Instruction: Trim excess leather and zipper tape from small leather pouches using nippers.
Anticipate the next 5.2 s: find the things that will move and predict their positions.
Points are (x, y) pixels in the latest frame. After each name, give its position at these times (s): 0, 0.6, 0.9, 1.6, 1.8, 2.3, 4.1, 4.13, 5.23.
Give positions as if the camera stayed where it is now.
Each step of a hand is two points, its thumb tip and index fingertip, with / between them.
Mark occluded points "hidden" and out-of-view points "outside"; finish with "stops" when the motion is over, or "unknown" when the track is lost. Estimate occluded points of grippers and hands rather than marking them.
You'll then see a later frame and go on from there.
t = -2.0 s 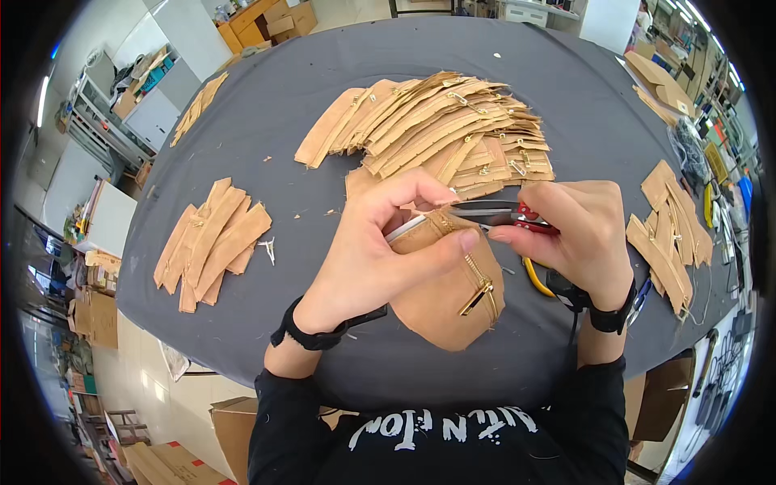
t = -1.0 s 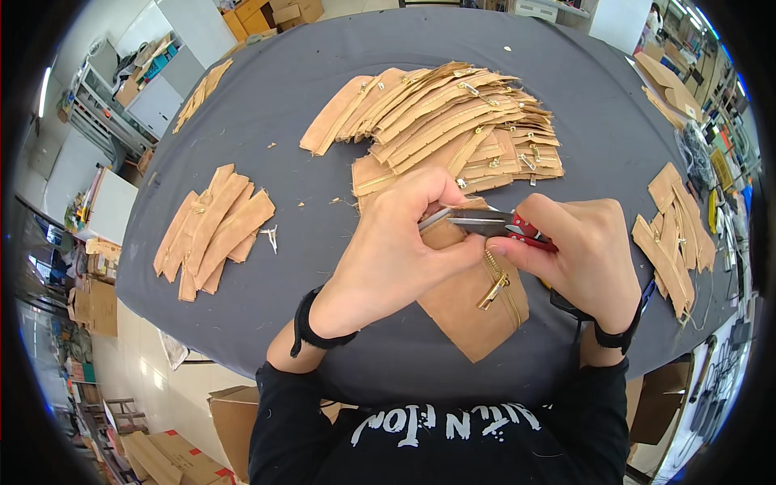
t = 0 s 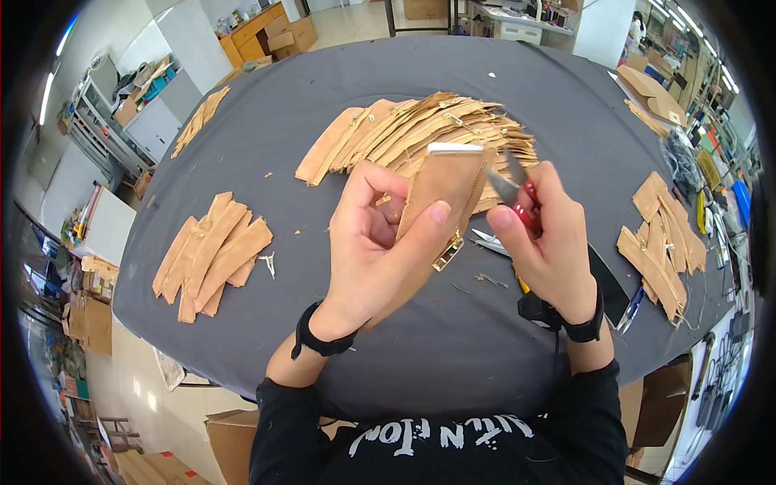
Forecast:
red-handled thread nippers: (523, 204) (509, 205) (513, 213) (518, 206) (513, 211) (553, 194) (529, 213) (531, 212) (517, 208)
tan leather zipper pouch: (434, 218) (444, 242) (420, 191) (412, 181) (430, 190) (442, 199) (437, 201) (431, 201) (404, 181)
left hand: (443, 210)/(413, 195) (464, 227)/(436, 204) (422, 202)/(414, 202) (412, 200)/(406, 208) (425, 214)/(418, 218) (438, 223)/(442, 230) (435, 227)/(426, 219) (431, 226)/(423, 217) (410, 211)/(420, 217)
right hand: (491, 206)/(521, 201) (483, 222)/(513, 216) (488, 235)/(518, 223) (485, 229)/(525, 218) (475, 242)/(516, 219) (502, 212)/(507, 210) (489, 229)/(515, 199) (489, 231)/(515, 200) (499, 218)/(522, 204)

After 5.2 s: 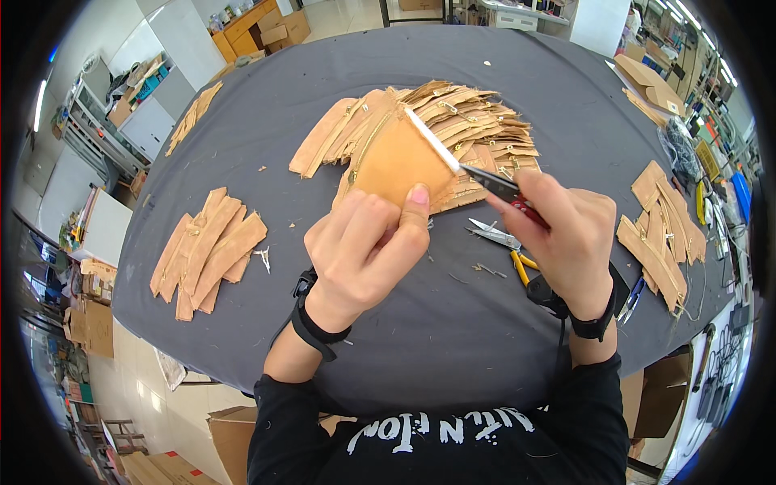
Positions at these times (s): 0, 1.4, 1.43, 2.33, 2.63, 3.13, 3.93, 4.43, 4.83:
red-handled thread nippers: (515, 196) (570, 155) (576, 155) (570, 165) (553, 155) (566, 149) (495, 188) (492, 198) (419, 287)
tan leather zipper pouch: (398, 170) (416, 187) (412, 211) (460, 363) stops
tan leather zipper pouch: hidden hidden hidden (411, 188) (424, 190) (495, 180) (385, 204) (347, 195) (325, 126)
left hand: (405, 201)/(415, 207) (427, 210)/(410, 217) (403, 199)/(382, 190) (399, 208)/(366, 197) (413, 211)/(391, 208) (458, 251)/(460, 228) (378, 170)/(381, 150) (262, 151)/(293, 129) (195, 130)/(223, 91)
right hand: (497, 207)/(520, 192) (547, 164)/(565, 162) (554, 159)/(572, 160) (561, 175)/(574, 170) (539, 163)/(554, 169) (513, 173)/(536, 168) (467, 210)/(486, 189) (446, 217)/(467, 195) (376, 318)/(410, 282)

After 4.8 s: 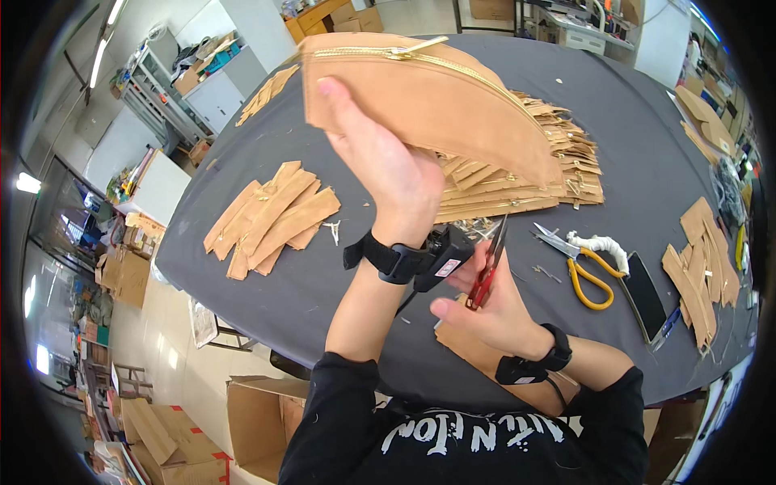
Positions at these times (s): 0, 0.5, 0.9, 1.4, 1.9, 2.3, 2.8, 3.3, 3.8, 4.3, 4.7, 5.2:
red-handled thread nippers: (487, 269) (504, 252) (569, 202) (573, 187) (568, 180) (577, 171) (577, 198) (573, 200) (584, 187) (575, 183) (586, 171) (607, 161)
tan leather zipper pouch: (430, 109) (511, 127) (473, 175) (498, 205) (502, 218) (506, 216) (474, 148) (464, 143) (469, 145) (467, 145) (472, 146) (519, 183)
left hand: (314, 88)/(336, 62) (517, 91)/(503, 57) (453, 119)/(460, 109) (482, 147)/(497, 144) (487, 151)/(507, 151) (498, 158)/(509, 153) (488, 187)/(525, 148) (485, 186)/(523, 145) (488, 186)/(522, 151) (487, 185)/(518, 151) (489, 185)/(519, 152) (515, 203)/(547, 174)
right hand: (443, 292)/(480, 264) (460, 269)/(493, 247) (551, 211)/(563, 199) (549, 194)/(567, 178) (577, 177)/(563, 204) (581, 174)/(573, 210) (554, 208)/(576, 200) (556, 207)/(574, 207) (569, 191)/(580, 192) (573, 186)/(578, 210) (581, 176)/(577, 198) (577, 174)/(596, 173)

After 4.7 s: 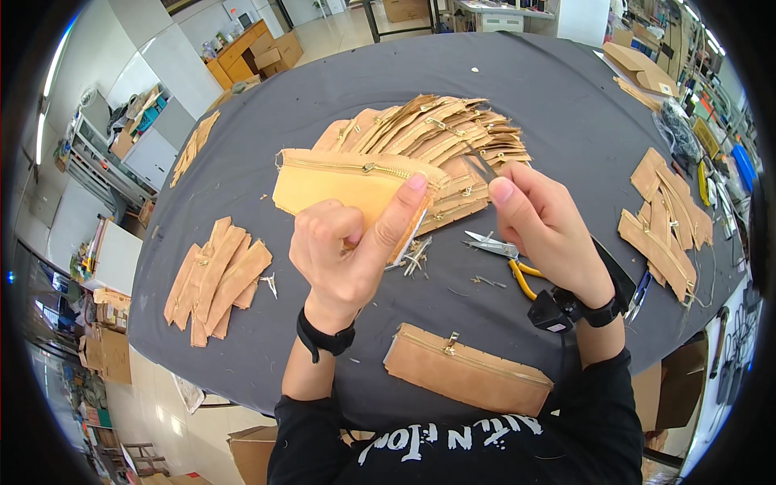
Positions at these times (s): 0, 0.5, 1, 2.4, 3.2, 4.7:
red-handled thread nippers: (495, 181) (519, 164) (487, 235) (462, 239) (517, 201) (488, 219)
tan leather zipper pouch: (358, 189) (418, 216) (385, 195) (392, 197) (433, 211) (420, 211)
left hand: (390, 221)/(407, 184) (424, 232)/(445, 200) (398, 215)/(393, 219) (408, 212)/(402, 218) (432, 222)/(421, 220) (422, 213)/(405, 199)
right hand: (487, 191)/(492, 212) (482, 189)/(509, 180) (484, 214)/(491, 252) (455, 246)/(477, 269) (459, 224)/(493, 182) (452, 243)/(484, 215)

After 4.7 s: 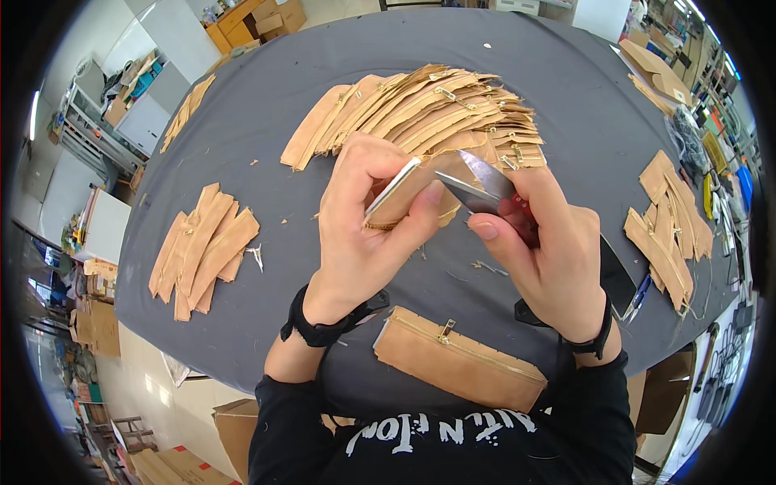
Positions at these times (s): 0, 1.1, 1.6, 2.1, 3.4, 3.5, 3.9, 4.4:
red-handled thread nippers: (508, 204) (490, 214) (496, 198) (499, 223) (483, 249) (483, 252) (480, 251) (473, 241)
tan leather zipper pouch: (430, 188) (427, 195) (439, 215) (322, 135) (398, 183) (399, 183) (405, 186) (423, 187)
left hand: (432, 190)/(414, 172) (446, 207)/(424, 181) (464, 216)/(447, 189) (403, 190)/(396, 194) (432, 225)/(391, 221) (435, 224)/(393, 218) (434, 224)/(396, 221) (436, 223)/(407, 221)
right hand: (464, 228)/(504, 199) (457, 238)/(483, 211) (467, 220)/(491, 203) (470, 245)/(500, 227) (465, 268)/(485, 259) (466, 270)/(483, 265) (467, 267)/(482, 264) (470, 251)/(482, 273)

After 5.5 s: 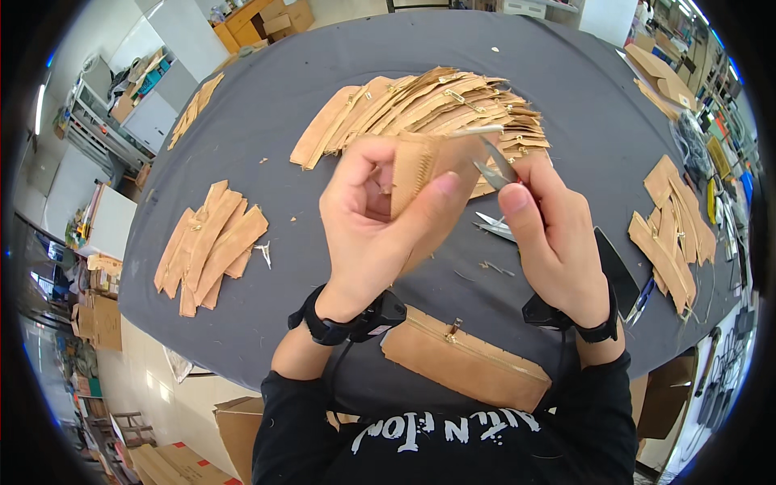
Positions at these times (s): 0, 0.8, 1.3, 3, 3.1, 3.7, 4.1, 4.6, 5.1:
red-handled thread nippers: (513, 184) (539, 194) (532, 193) (522, 196) (528, 203) (489, 237) (487, 238) (493, 235) (505, 234)
tan leather zipper pouch: (434, 182) (443, 173) (397, 153) (413, 172) (412, 172) (440, 215) (447, 216) stops
left hand: (443, 181)/(414, 144) (449, 199)/(451, 186) (423, 179)/(427, 168) (426, 187)/(417, 178) (425, 190)/(414, 180) (449, 217)/(431, 204) (454, 227)/(434, 208) (452, 225)/(436, 202) (446, 219)/(430, 196)
right hand: (500, 192)/(513, 184) (513, 201)/(535, 209) (511, 205)/(540, 203) (482, 221)/(516, 204) (479, 227)/(515, 201) (443, 260)/(477, 228) (441, 261)/(474, 233) (449, 252)/(479, 225) (450, 253)/(500, 225)

